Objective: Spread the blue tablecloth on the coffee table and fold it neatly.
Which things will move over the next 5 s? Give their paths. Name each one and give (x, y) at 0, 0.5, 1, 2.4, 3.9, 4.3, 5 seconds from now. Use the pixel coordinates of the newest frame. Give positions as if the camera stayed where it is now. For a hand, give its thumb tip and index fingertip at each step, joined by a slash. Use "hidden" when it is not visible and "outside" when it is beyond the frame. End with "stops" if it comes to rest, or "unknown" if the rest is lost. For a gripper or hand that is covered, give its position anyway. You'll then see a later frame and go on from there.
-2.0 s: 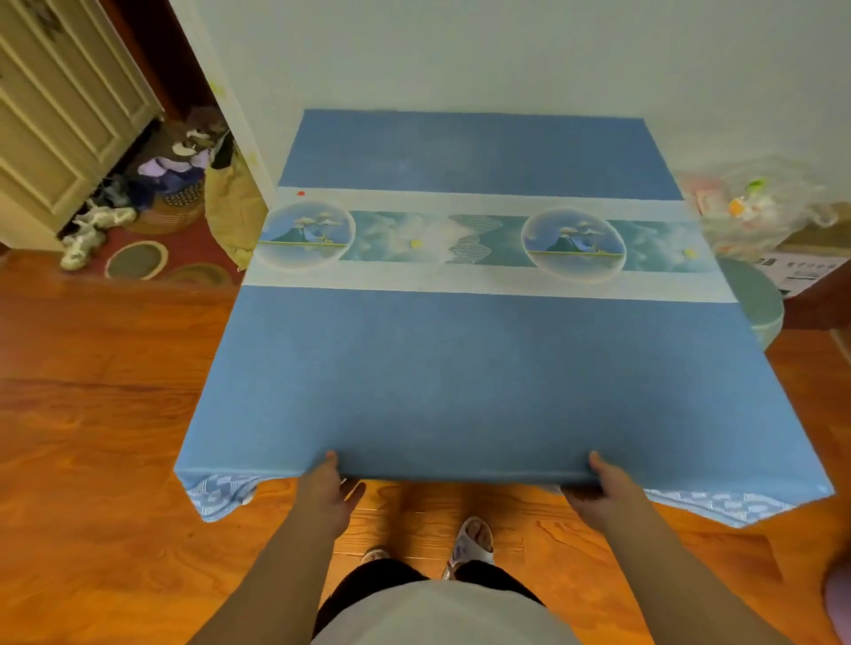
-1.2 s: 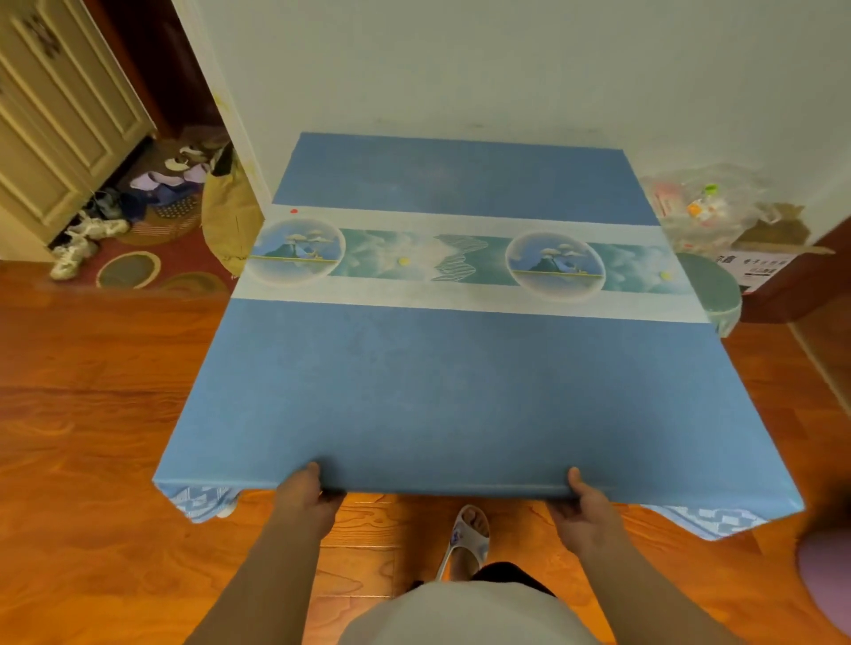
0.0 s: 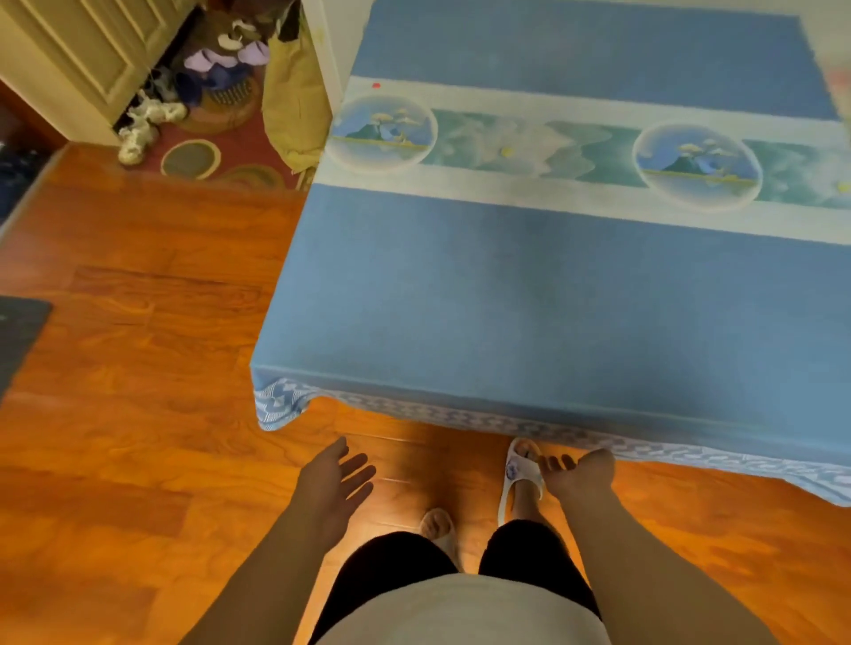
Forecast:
blue tablecloth: (572, 239) (573, 277) (584, 257) (606, 285) (622, 277) (587, 290) (560, 280)
left hand: (345, 439)/(351, 446) (430, 490)/(434, 495) (389, 444)/(430, 455) (180, 363)/(206, 339) (480, 495)/(526, 445) (477, 523)/(465, 480) (424, 418)/(412, 408)
right hand: (589, 448)/(575, 448) (639, 489)/(603, 474) (732, 463)/(749, 489) (814, 531)/(822, 520) outside (648, 521)/(634, 490) (721, 457)/(726, 446)

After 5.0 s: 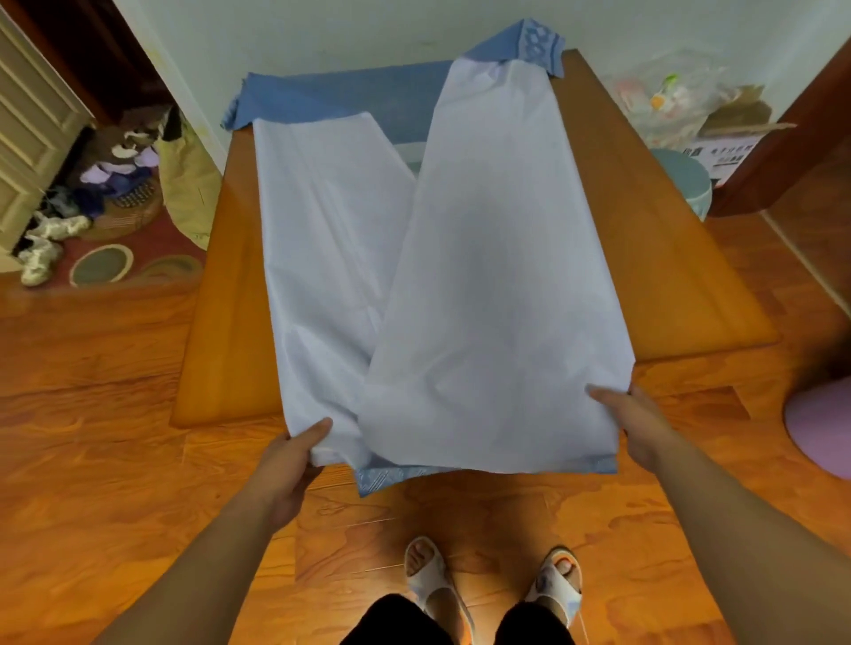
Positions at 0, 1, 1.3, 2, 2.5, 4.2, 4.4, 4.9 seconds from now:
blue tablecloth: (432, 279) (463, 509) outside hidden hidden hidden hidden hidden
left hand: (333, 422)/(327, 419) outside outside unknown
right hand: (581, 382)/(596, 376) outside outside unknown

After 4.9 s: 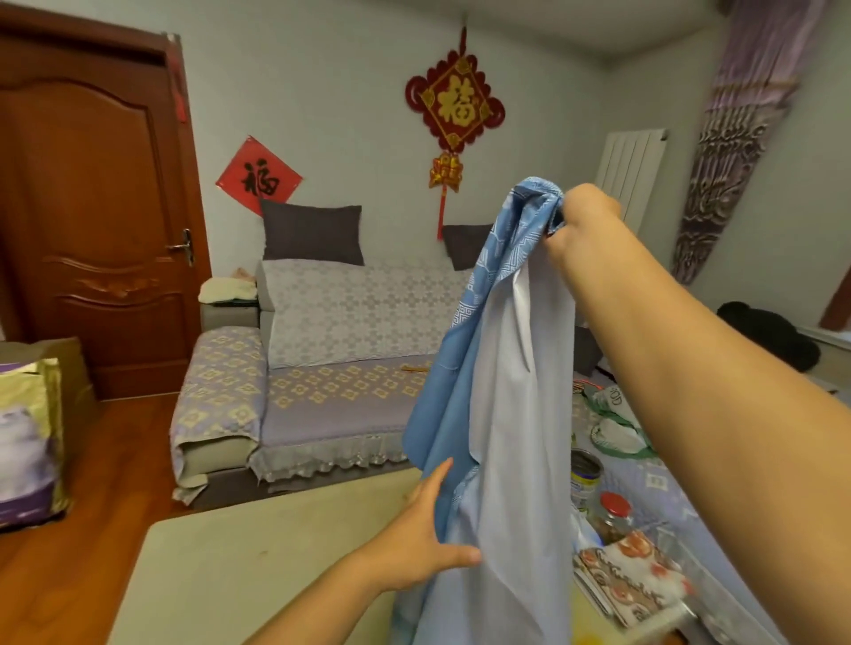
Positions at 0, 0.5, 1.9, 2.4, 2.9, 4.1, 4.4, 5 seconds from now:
blue tablecloth: (499, 439) (594, 463) hidden (590, 462) (524, 484) (187, 552) (187, 540) (464, 390)
left hand: (480, 550)/(451, 462) (571, 562)/(526, 534) unknown
right hand: (560, 211)/(550, 203) (681, 235)/(665, 220) unknown

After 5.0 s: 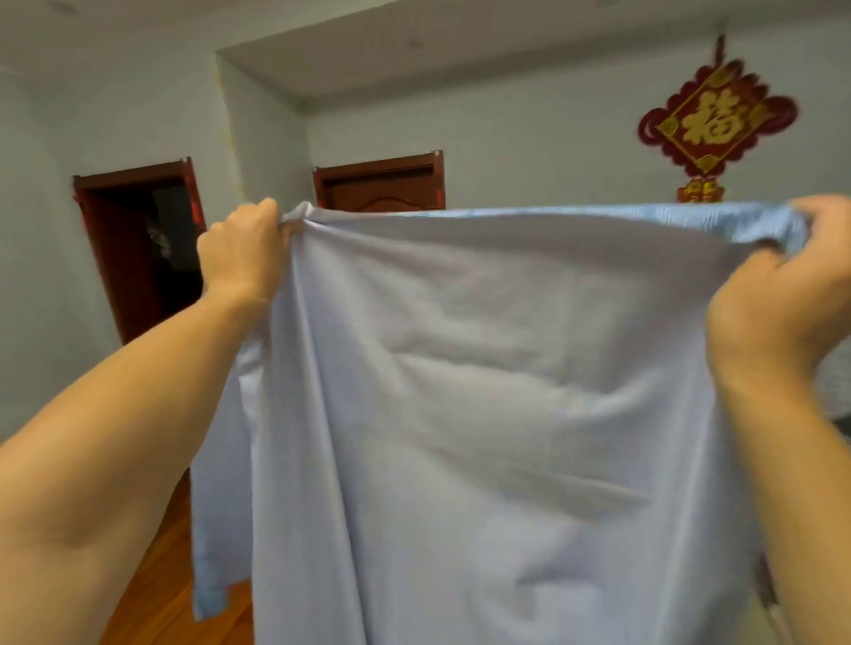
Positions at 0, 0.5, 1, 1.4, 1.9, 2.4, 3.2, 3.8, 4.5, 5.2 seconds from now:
blue tablecloth: (485, 426) (534, 466) (538, 541) (529, 606) outside outside (610, 641) outside outside (462, 633)
left hand: (292, 215)/(265, 236) (434, 335)/(419, 340) (529, 518)/(526, 499) outside outside outside outside outside outside outside
right hand: (781, 235)/(771, 220) (682, 352)/(688, 348) (610, 502)/(630, 480) outside outside outside outside outside outside outside

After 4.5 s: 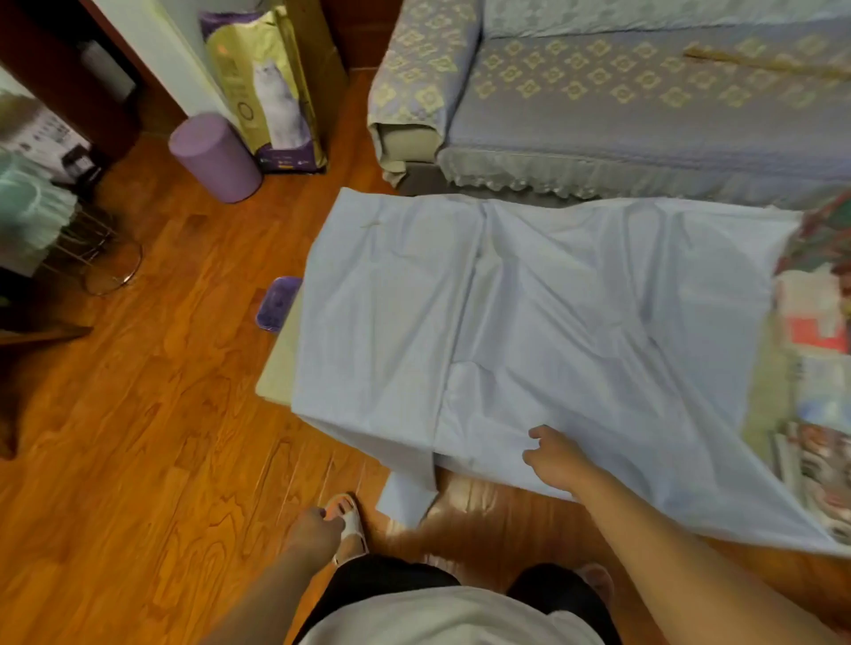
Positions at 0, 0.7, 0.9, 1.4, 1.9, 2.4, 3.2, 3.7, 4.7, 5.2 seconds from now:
blue tablecloth: (532, 346) (427, 318) (410, 313) (392, 310) (383, 309) (406, 313) (433, 311) (425, 300) stops
left hand: (339, 522)/(323, 516) (302, 400)/(303, 410) (270, 364)/(276, 372) (202, 303)/(206, 311) (205, 277)/(210, 284) (280, 278)/(281, 273) (329, 222)/(316, 219) (320, 212)/(315, 215) (321, 248)/(324, 255) unknown
right hand: (528, 453)/(532, 429) (394, 381)/(416, 367) (401, 366)/(422, 352) (406, 371)/(431, 357) (388, 364)/(413, 348) (367, 308)/(393, 297) (377, 305)/(403, 296) stops

